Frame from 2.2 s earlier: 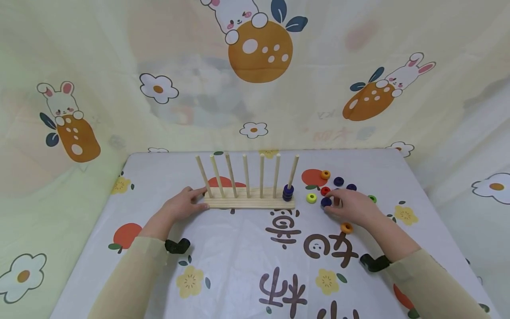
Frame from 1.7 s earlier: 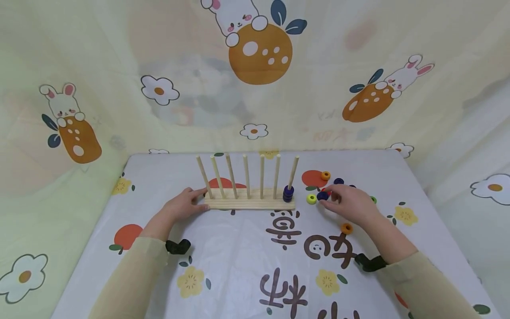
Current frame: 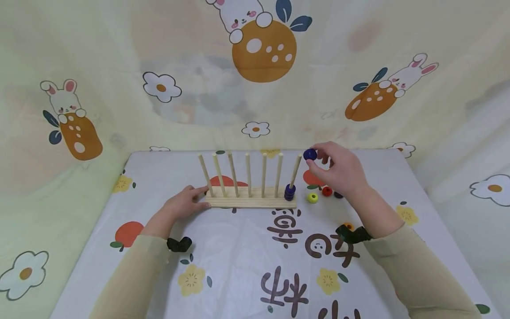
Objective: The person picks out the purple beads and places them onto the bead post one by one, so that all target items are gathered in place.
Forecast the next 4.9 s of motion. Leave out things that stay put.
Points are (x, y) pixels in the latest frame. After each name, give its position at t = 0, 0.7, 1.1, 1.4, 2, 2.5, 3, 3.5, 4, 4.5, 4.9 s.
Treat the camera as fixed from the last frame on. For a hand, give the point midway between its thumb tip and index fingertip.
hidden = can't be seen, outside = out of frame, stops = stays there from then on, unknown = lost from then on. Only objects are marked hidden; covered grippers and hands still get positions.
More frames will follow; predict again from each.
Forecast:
purple bead: (310, 155) (301, 154) (300, 157) (300, 158) (291, 186) stops
right hand: (316, 156) (307, 156) (305, 160) (306, 160) (306, 162) (311, 166) (326, 172) (343, 182) (355, 195) (360, 202) (360, 204)

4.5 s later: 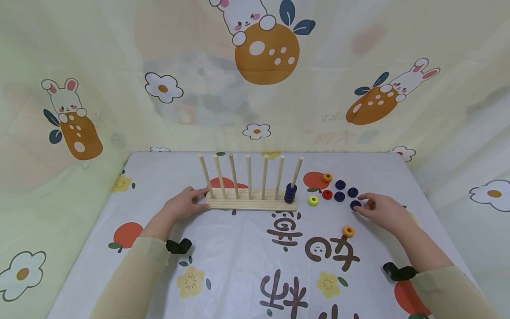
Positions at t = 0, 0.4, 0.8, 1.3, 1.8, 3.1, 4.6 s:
purple bead: (355, 205) (356, 205) (356, 205) (356, 199) (349, 194) (331, 178) (308, 155)
right hand: (360, 205) (360, 207) (360, 208) (359, 202) (352, 197) (335, 181) (313, 158)

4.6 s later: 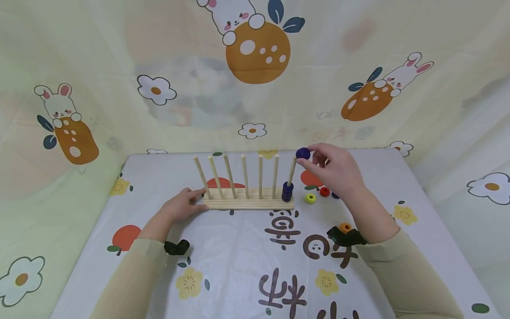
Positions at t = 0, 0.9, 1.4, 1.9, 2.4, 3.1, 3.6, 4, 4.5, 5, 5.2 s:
purple bead: (303, 153) (296, 156) (295, 158) (289, 182) stops
right hand: (308, 156) (301, 158) (301, 160) (300, 162) (305, 161) (327, 167) (345, 177) (354, 186) (356, 189) stops

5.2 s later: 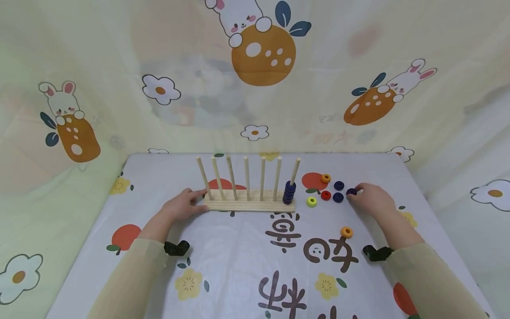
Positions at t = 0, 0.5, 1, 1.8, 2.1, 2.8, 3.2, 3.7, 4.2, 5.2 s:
purple bead: (351, 192) (353, 189) (352, 184) (342, 175) (336, 171) (321, 161) (311, 157) (301, 157) (299, 159) (292, 181)
right hand: (358, 194) (359, 191) (357, 187) (348, 177) (343, 173) (327, 164) (318, 160) (309, 159) (306, 161) (305, 163)

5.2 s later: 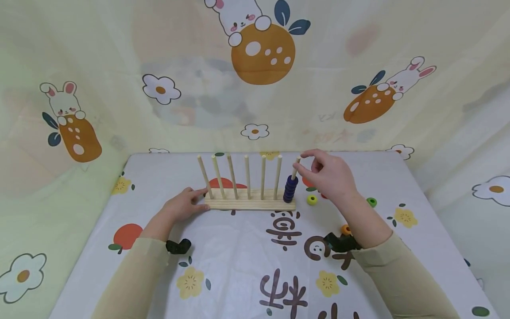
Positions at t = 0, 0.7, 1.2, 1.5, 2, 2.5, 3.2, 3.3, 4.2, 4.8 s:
purple bead: (338, 195) (338, 195) (338, 195) (338, 195) (337, 195) (338, 195) (339, 192) (338, 190) (334, 181) (325, 176)
right hand: (305, 162) (322, 167) (335, 178) (340, 185) (345, 195) (344, 197) (344, 194) (344, 193) (339, 183) (332, 176)

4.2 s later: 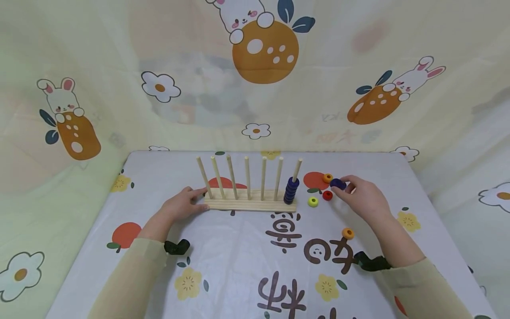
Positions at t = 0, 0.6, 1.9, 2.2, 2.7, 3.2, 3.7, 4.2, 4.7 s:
purple bead: (336, 183) (327, 177) (311, 158) (305, 157) (301, 158) (299, 160) (295, 177) stops
right hand: (341, 186) (335, 178) (317, 161) (312, 160) (308, 160) (306, 162) (308, 163) (326, 165) (341, 177)

